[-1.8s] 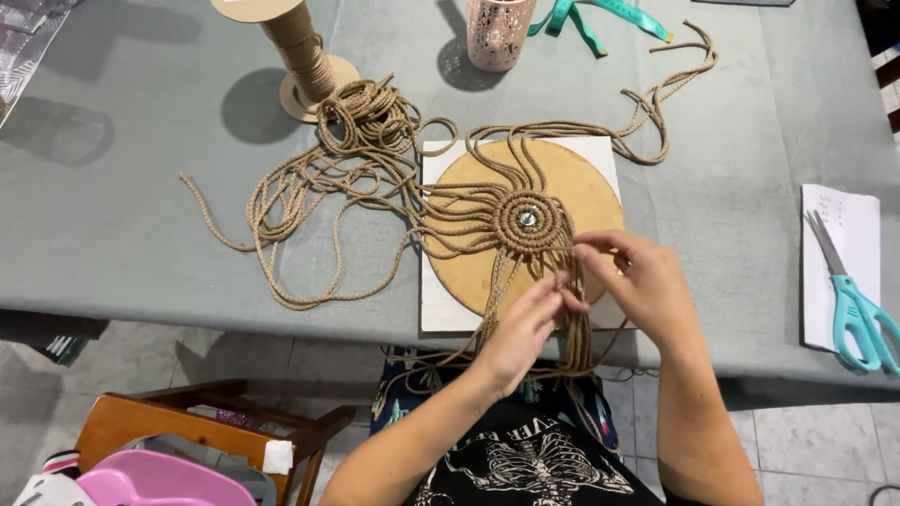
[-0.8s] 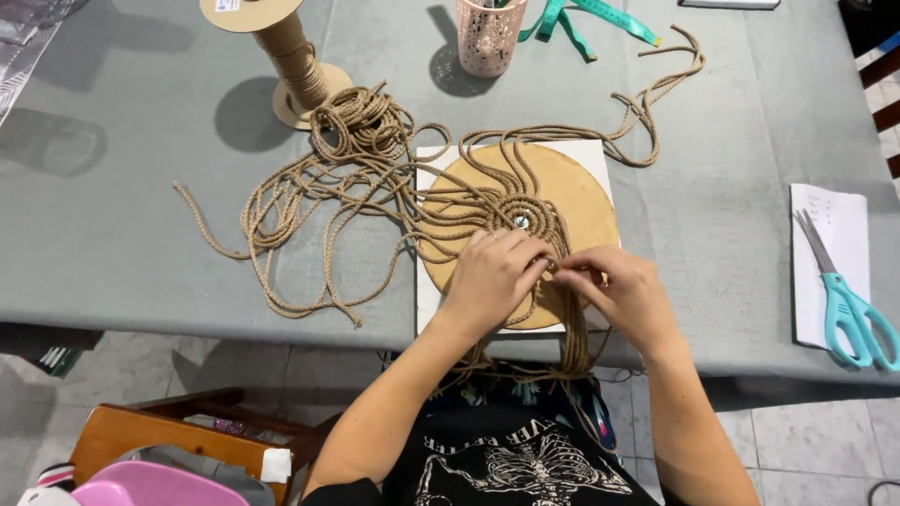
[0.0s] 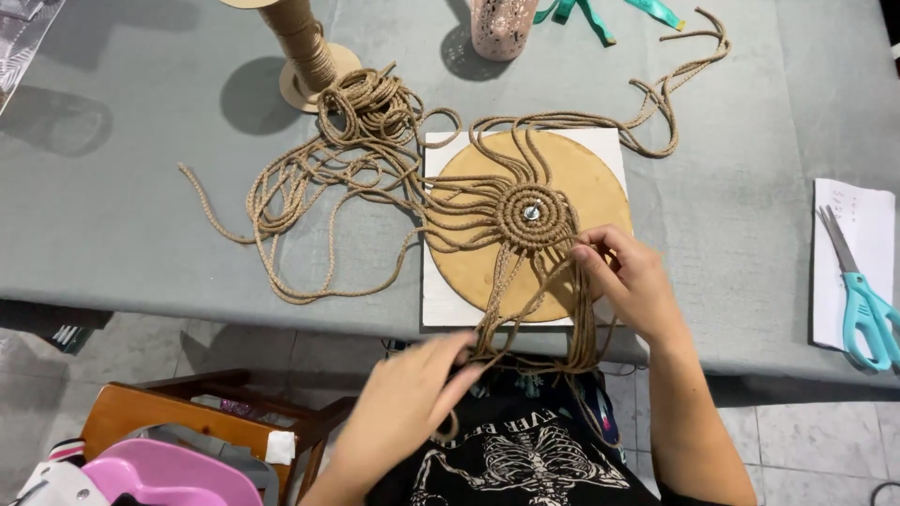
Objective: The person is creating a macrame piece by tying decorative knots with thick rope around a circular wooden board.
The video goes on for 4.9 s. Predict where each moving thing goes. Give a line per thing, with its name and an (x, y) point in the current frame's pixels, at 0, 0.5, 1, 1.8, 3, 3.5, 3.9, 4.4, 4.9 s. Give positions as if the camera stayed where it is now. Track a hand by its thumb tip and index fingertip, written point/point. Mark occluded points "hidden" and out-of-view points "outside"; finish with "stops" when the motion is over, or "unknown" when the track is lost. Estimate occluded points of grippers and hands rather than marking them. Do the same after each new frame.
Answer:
left hand: (477, 375)/(471, 342) (508, 249)/(504, 238) (534, 253)/(540, 255) (520, 355)/(524, 342) (554, 264)/(555, 252) (495, 432)/(485, 431) (577, 282)/(558, 251) (544, 265)/(531, 247) (546, 289)/(540, 283)
right hand: (577, 251)/(573, 249) (589, 260)/(592, 247) (571, 256)/(570, 241) (555, 250)/(564, 241) (570, 251)/(568, 253) (579, 237)/(577, 250) (570, 239)/(566, 251) (567, 254)/(565, 237) (560, 242)/(563, 233)

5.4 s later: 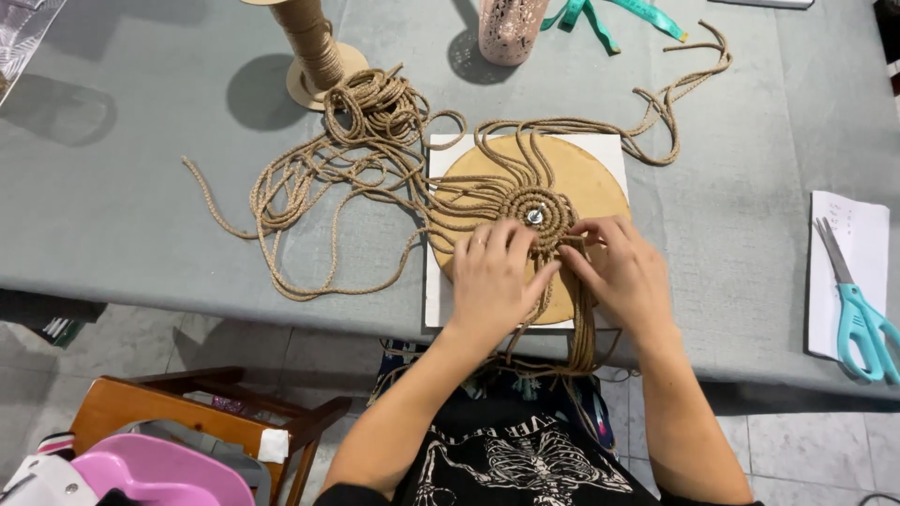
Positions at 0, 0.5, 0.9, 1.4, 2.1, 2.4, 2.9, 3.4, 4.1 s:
left hand: (552, 262)/(535, 241) (562, 308)/(553, 265) (456, 348)/(442, 304) (481, 353)/(451, 309) (463, 287)/(455, 260) (265, 175)/(268, 145) (359, 198)/(373, 157) (480, 302)/(502, 255) (531, 285)/(531, 204)
right hand: (562, 251)/(571, 233) (584, 287)/(578, 275) (568, 252)/(535, 186) (539, 252)/(532, 192) (534, 254)/(540, 196) (532, 257)/(540, 197) (535, 257)/(542, 195) (529, 253)/(538, 196) (538, 163)/(543, 138)

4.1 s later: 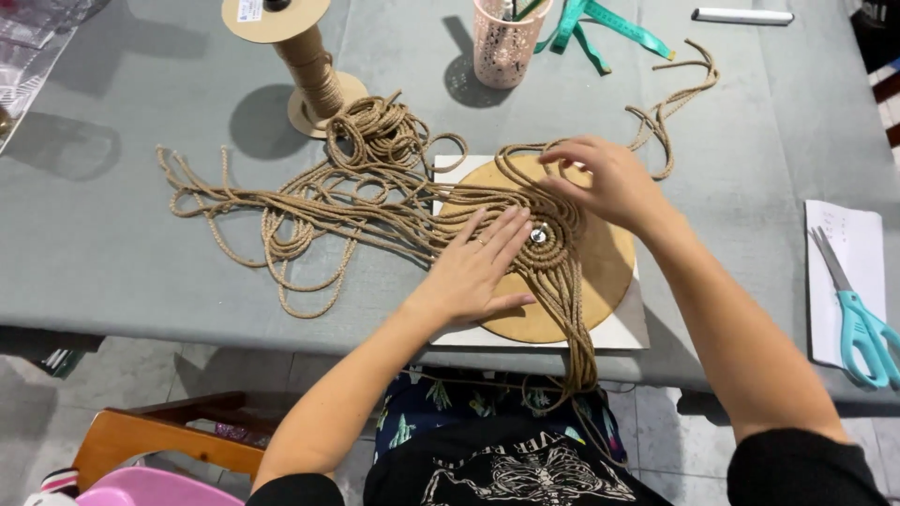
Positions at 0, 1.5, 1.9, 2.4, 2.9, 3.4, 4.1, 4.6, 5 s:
left hand: (538, 304)/(534, 224) (535, 286)/(531, 219) (530, 271)/(536, 211) (509, 287)/(517, 239) (516, 289)/(529, 249) (528, 326)/(557, 305) (531, 271)/(525, 256) (553, 294)/(547, 288) (544, 291)/(546, 282)
right hand: (540, 184)/(543, 159) (709, 93)/(712, 44) (552, 259)/(542, 208) (554, 312)/(564, 302) (557, 315)/(572, 299) (568, 304)/(567, 284) (583, 285)/(561, 291) (568, 295)/(570, 278) (559, 299)/(550, 284)

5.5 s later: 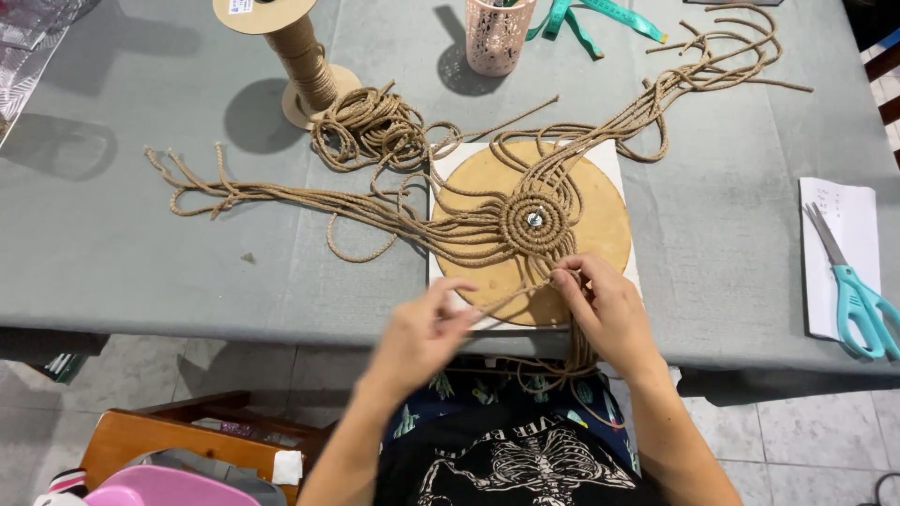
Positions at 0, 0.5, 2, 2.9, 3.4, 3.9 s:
left hand: (481, 320)/(477, 290) (520, 284)/(523, 269) (499, 253)/(496, 257) (546, 244)/(551, 235) (522, 258)/(525, 246) (528, 287)/(518, 282)
right hand: (560, 272)/(557, 272) (546, 271)/(538, 265) (529, 257)/(535, 250) (552, 260)/(560, 240) (542, 269)/(545, 263) (545, 262)/(546, 262)

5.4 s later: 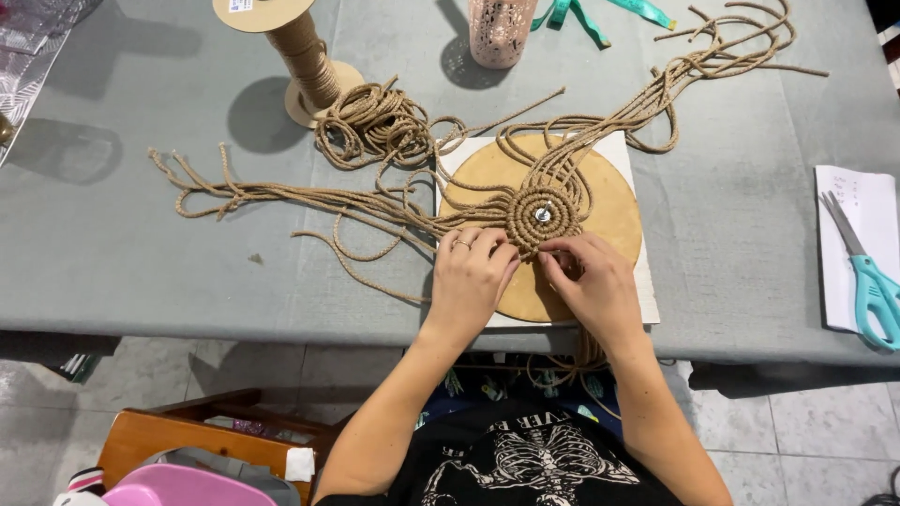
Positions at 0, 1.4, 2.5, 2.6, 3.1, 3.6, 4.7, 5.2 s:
left hand: (518, 258)/(509, 256) (554, 302)/(555, 271) (547, 272)/(550, 254) (550, 285)/(550, 262) (461, 290)/(445, 269) (486, 264)/(484, 256) (515, 301)/(509, 298) (566, 242)/(568, 232)
right hand: (542, 259)/(540, 246) (566, 264)/(567, 250) (556, 284)/(555, 274) (562, 277)/(559, 271) (566, 263)/(567, 267) (569, 273)/(574, 263) (544, 254)/(552, 249) (561, 260)/(562, 245)

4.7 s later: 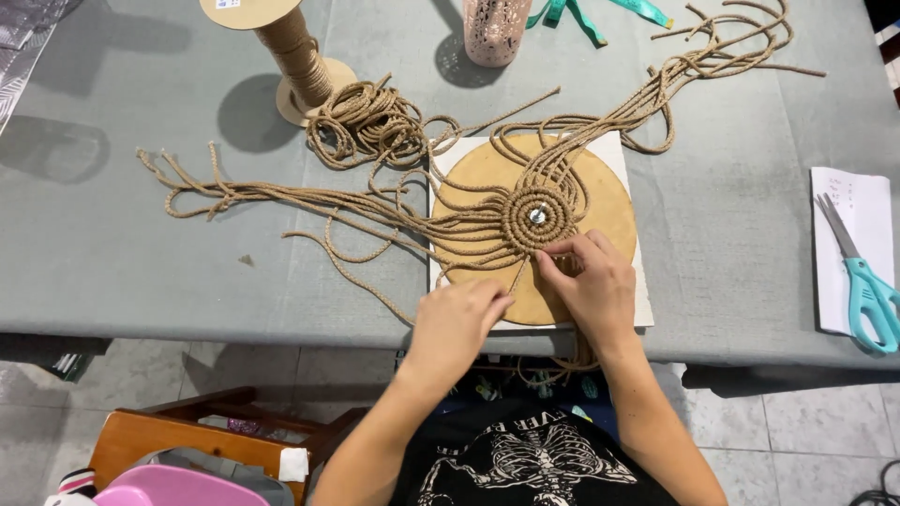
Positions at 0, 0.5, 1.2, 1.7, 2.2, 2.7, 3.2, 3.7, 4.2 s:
left hand: (510, 303)/(504, 299) (562, 243)/(564, 233) (532, 262)/(537, 251) (518, 333)/(498, 334) (556, 296)/(545, 261) (529, 280)/(526, 268) (527, 268)/(518, 262) (516, 277)/(499, 258) (534, 253)/(518, 234)
right hand: (540, 255)/(547, 250) (557, 261)/(558, 247) (555, 269)/(553, 259) (559, 264)/(563, 250) (549, 265)/(554, 250) (554, 259)/(556, 241) (547, 262)/(549, 251) (540, 258)/(551, 250) (559, 260)/(556, 235)

